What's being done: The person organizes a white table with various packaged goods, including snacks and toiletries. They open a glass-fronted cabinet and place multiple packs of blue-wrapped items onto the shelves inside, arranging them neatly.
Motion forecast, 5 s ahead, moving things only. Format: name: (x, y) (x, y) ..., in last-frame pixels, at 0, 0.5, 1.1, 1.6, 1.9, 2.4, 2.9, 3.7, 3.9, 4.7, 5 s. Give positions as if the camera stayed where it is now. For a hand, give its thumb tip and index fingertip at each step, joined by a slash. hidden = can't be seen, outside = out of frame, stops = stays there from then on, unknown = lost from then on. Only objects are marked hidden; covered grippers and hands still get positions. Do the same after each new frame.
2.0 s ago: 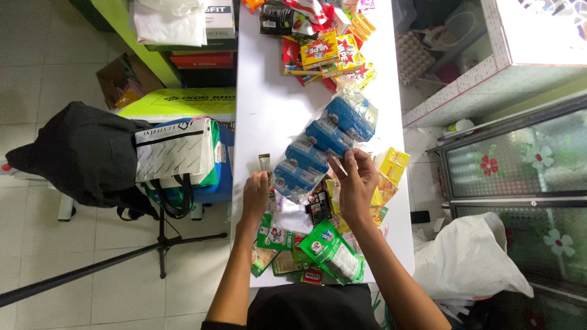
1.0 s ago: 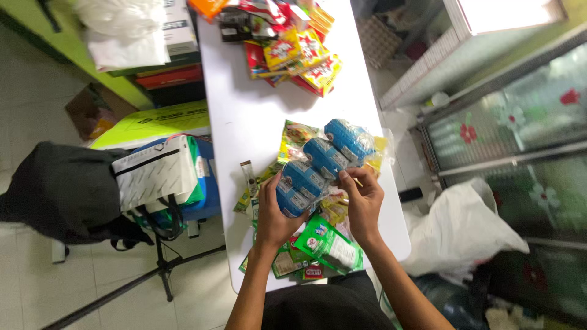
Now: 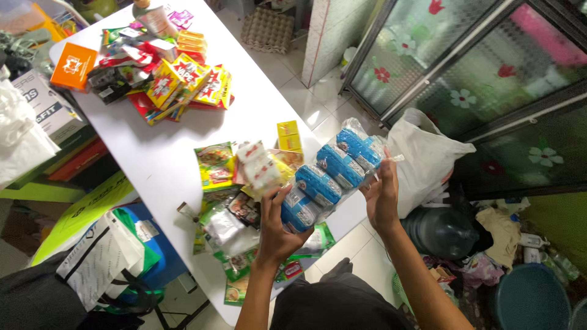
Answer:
plastic-wrapped multipack of blue packets: (330, 178) (421, 195) (524, 216) (574, 235) outside (581, 206) (553, 186) (526, 149) (536, 148) (573, 139) (580, 136)
left hand: (312, 225)/(289, 186) (390, 242)/(389, 202) (485, 263)/(468, 206) (560, 274)/(527, 212) (560, 228)/(537, 201) (525, 185)/(505, 174) (516, 198)/(490, 155) (502, 118)/(474, 114) (520, 112)/(491, 108) (569, 115)/(534, 97) (570, 114)/(538, 100)
right hand: (386, 165)/(381, 146) (478, 177)/(467, 163) outside outside outside outside outside (581, 176)/(563, 177) (585, 179)/(576, 176) outside outside

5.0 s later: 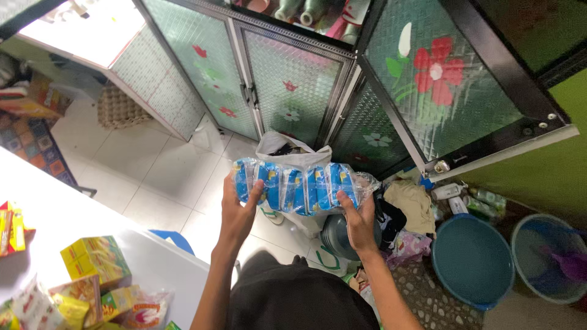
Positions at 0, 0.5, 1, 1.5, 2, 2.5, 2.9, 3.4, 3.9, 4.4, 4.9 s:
plastic-wrapped multipack of blue packets: (298, 187) (300, 176) (288, 141) (267, 94) (272, 27) outside outside outside outside outside outside
left hand: (260, 183)/(248, 168) (253, 167)/(244, 148) (244, 126)/(234, 110) (223, 89)/(210, 67) (231, 29)/outside outside outside outside outside outside outside
right hand: (341, 195)/(345, 179) (340, 190)/(351, 172) (326, 162)/(346, 142) (306, 116)/(328, 98) (312, 47)/(334, 31) outside outside outside outside outside outside

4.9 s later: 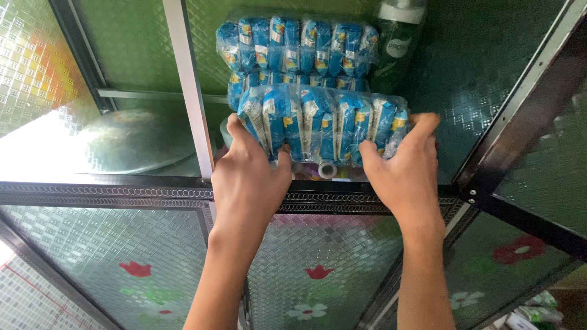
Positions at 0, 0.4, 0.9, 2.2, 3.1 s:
plastic-wrapped multipack of blue packets: (321, 123) (318, 125) (314, 123) (292, 4) outside
left hand: (284, 150)/(230, 117) (280, 152)/(224, 120) (278, 139)/(230, 109) (265, 18)/outside (270, 14)/outside
right hand: (366, 142)/(410, 121) (361, 143)/(406, 124) (361, 140)/(400, 115) (343, 9)/outside (348, 14)/outside

